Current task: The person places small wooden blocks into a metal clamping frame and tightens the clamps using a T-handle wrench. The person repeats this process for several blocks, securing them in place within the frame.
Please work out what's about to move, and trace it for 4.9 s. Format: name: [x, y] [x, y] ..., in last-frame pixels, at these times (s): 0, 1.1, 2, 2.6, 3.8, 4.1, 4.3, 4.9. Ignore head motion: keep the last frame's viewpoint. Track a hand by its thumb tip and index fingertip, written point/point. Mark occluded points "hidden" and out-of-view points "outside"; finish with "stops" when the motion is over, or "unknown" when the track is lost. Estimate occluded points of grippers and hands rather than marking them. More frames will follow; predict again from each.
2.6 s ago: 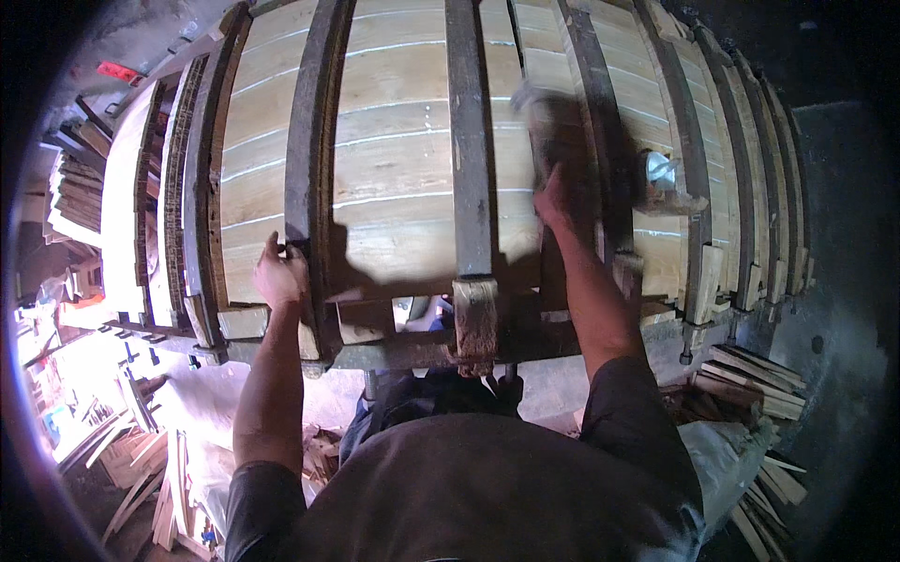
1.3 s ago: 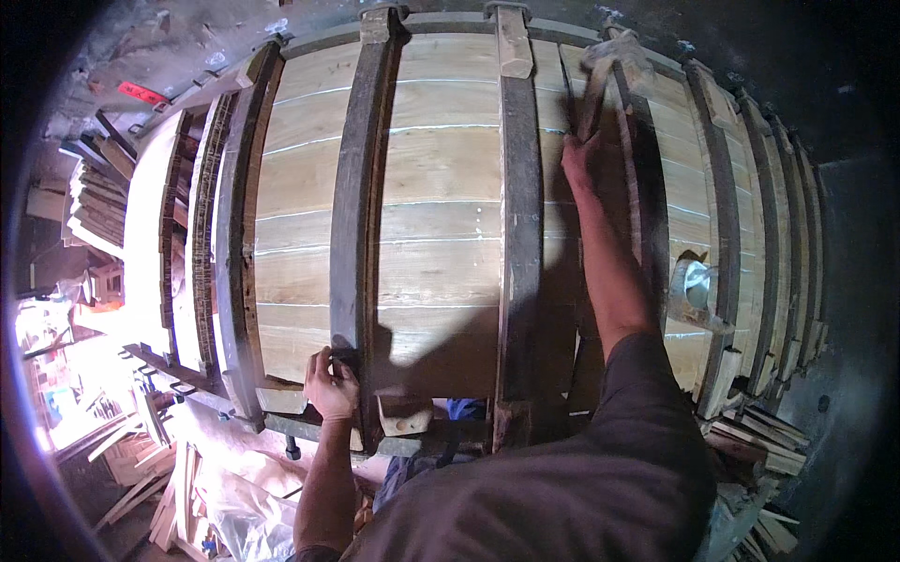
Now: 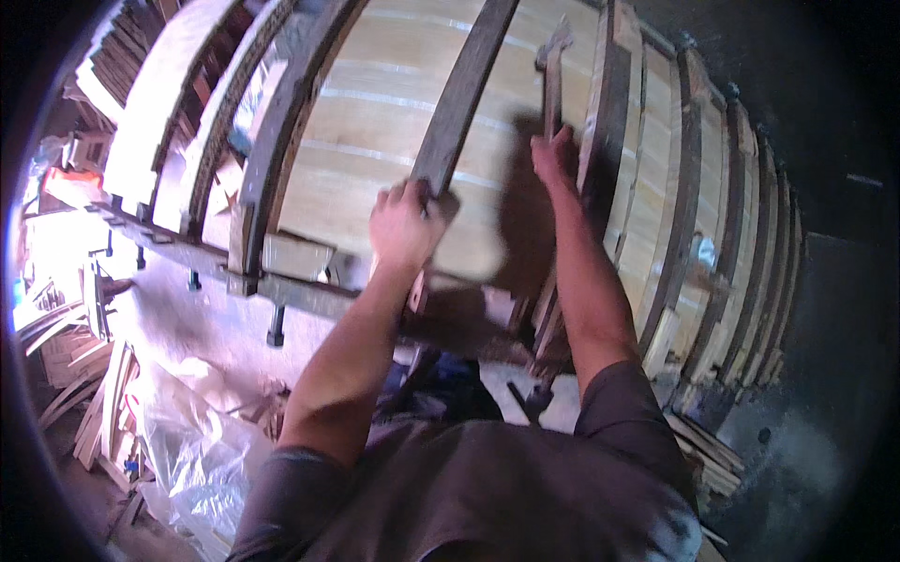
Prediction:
hatchet with wooden handle: [553, 87] hidden outside outside [584, 5] [547, 59] [608, 74] [531, 150]
left hand: [427, 204]/[421, 190] [294, 141]/[268, 111] stops
right hand: [537, 138]/[560, 131] outside outside outside [541, 44]/[554, 49] [522, 100]/[529, 104] [546, 92]/[560, 97] [526, 155]/[532, 157]

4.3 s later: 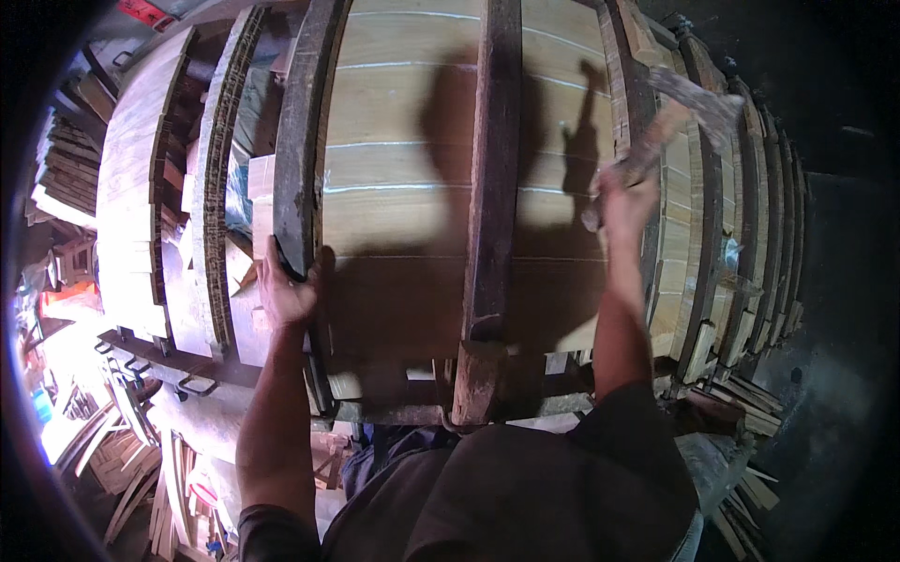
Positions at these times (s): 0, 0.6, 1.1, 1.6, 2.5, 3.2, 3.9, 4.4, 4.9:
hatchet with wooden handle: [661, 136] [574, 212] [588, 258] [568, 314] [407, 350] [379, 359] [381, 379] stops
left hand: [318, 264]/[272, 238] [316, 260]/[270, 230] [313, 260]/[268, 231] [319, 262]/[276, 230] [295, 400]/[278, 381] [339, 444]/[331, 431] [281, 308]/[279, 281] [294, 317]/[290, 290] [276, 279]/[279, 259]
right hand: [598, 166]/[611, 166] [570, 218]/[576, 217] [563, 287]/[571, 291] [560, 350]/[565, 355] [405, 361]/[409, 357] [376, 360]/[382, 364] [393, 409]/[400, 394] [493, 363]/[522, 350] [482, 348]/[520, 340]

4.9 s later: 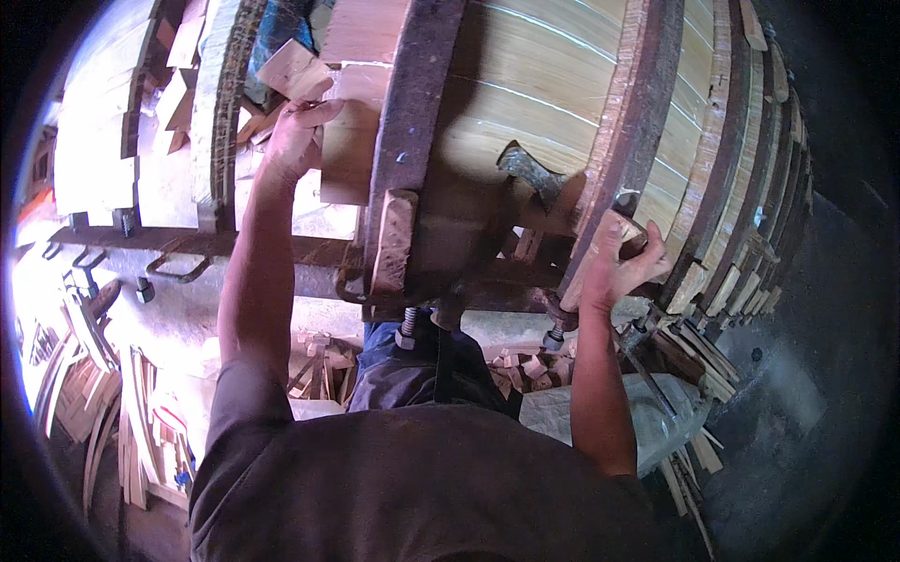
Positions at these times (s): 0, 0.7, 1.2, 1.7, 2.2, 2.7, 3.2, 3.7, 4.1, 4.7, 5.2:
metal T-handle socket wrench: [640, 365] [640, 365] [640, 365] [641, 364] [617, 329] [603, 332] [551, 331] [553, 315] [590, 342] [564, 333] [548, 310]
left hand: [333, 104]/[333, 84] [336, 105]/[344, 88] [237, 98]/[241, 96] [532, 347]/[540, 339] [644, 392]/[660, 376] [654, 385]/[657, 371] [630, 344]/[629, 337] [600, 329]/[604, 321] [631, 359]/[628, 350] [613, 374]/[610, 366] [494, 306]/[502, 305]
right hand: [616, 226]/[652, 225] [604, 228]/[636, 221] [598, 224]/[639, 217] [681, 404]/[687, 405] [672, 374]/[670, 368] [677, 368]/[676, 363] [636, 328]/[635, 321] [644, 317]/[642, 307] [665, 355]/[662, 343] [607, 329]/[607, 319] [610, 329]/[612, 318]

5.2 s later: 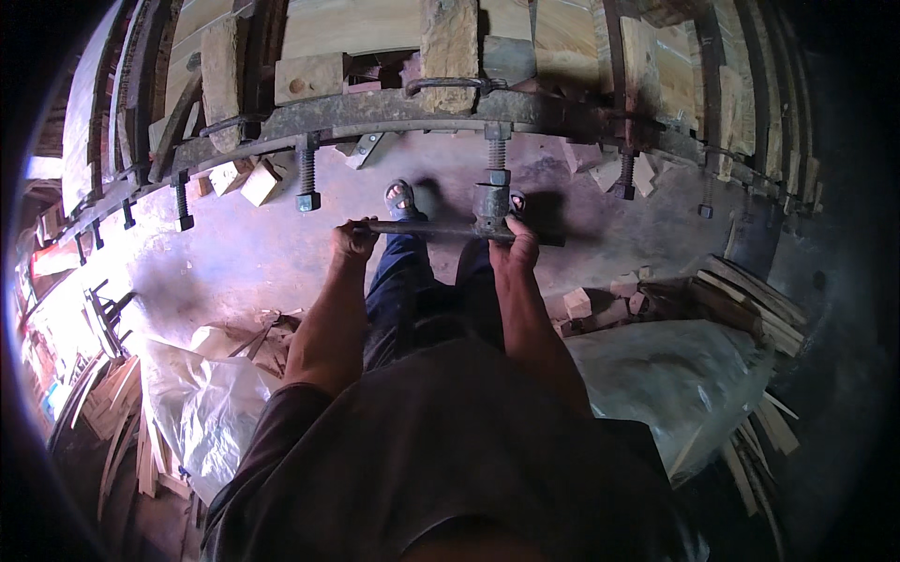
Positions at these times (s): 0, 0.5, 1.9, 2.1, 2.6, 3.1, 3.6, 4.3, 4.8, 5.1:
metal T-handle socket wrench: [453, 229] [453, 233] [481, 216] [489, 208] [483, 257] [432, 287] [307, 306] [281, 252] [224, 279] [302, 248]
left hand: [348, 220]/[358, 218] [326, 232]/[341, 237] [304, 231]/[321, 241] [312, 234]/[340, 244] [433, 255]/[451, 276] [328, 289]/[346, 310] [216, 333]/[229, 343] [216, 247]/[222, 252] [184, 279]/[200, 300] [234, 293]/[251, 313]
right hand: [510, 218]/[516, 205] [511, 207]/[512, 197] [364, 246]/[355, 235] [363, 249]/[346, 231] [478, 233]/[459, 218] [478, 238]/[470, 240] [345, 243]/[352, 235] [308, 227]/[338, 218] [263, 230]/[263, 219] [245, 270]/[252, 290]

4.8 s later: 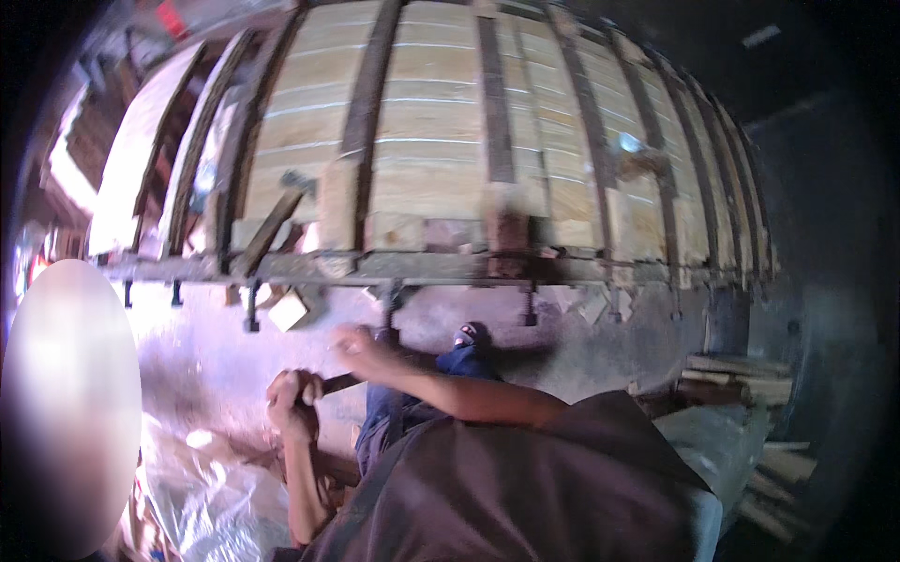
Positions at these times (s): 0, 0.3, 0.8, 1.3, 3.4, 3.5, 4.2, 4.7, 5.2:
metal T-handle socket wrench: [345, 381] [389, 370] [373, 375] [384, 368] [399, 371] [395, 370] [393, 377] [352, 380] [348, 374]
left hand: [293, 374]/[301, 396] [356, 393]/[360, 413] [384, 406]/[383, 402] [402, 414]/[403, 404] [481, 387]/[481, 377] [471, 394]/[474, 383] [398, 384]/[394, 379] [298, 367]/[303, 367] [254, 365]/[268, 369]
right hand: [343, 351]/[341, 342] [327, 381]/[331, 400] [346, 371]/[338, 362] [359, 373]/[371, 358] [496, 356]/[487, 352] [493, 363]/[485, 360] [411, 389]/[389, 386] [418, 356]/[413, 348] [398, 366]/[392, 368]

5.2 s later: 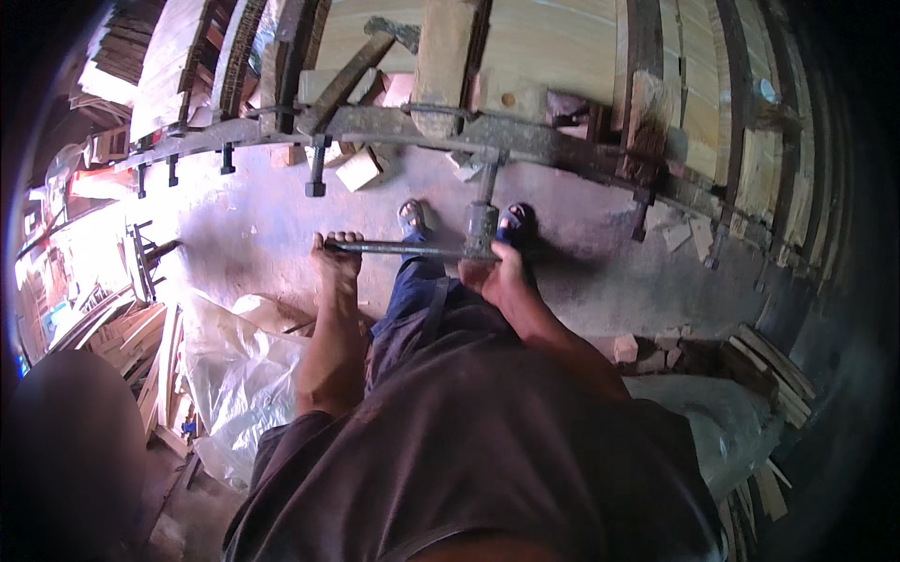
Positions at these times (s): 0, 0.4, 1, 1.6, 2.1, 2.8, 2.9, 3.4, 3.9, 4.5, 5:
metal T-handle socket wrench: [426, 250] [425, 235] [405, 237] [398, 250] [418, 231] [383, 290] [368, 291] [312, 247] [293, 228] [324, 209] [313, 217]
left hand: [315, 235]/[331, 240] [329, 221]/[338, 228] [350, 218]/[359, 208] [309, 226]/[334, 219] [361, 240]/[382, 239] [285, 286]/[295, 302] [268, 288]/[279, 301] [229, 257]/[237, 258] [216, 218]/[220, 227] [213, 229]/[226, 213] [210, 226]/[220, 216]
right hand: [486, 248]/[478, 249] [391, 246]/[393, 232] [342, 220]/[359, 231] [313, 227]/[330, 237] [450, 209]/[446, 215] [427, 255]/[434, 253] [411, 254]/[426, 243] [332, 219]/[370, 204] [332, 210]/[357, 202] [217, 228]/[235, 231] [203, 230]/[226, 232]

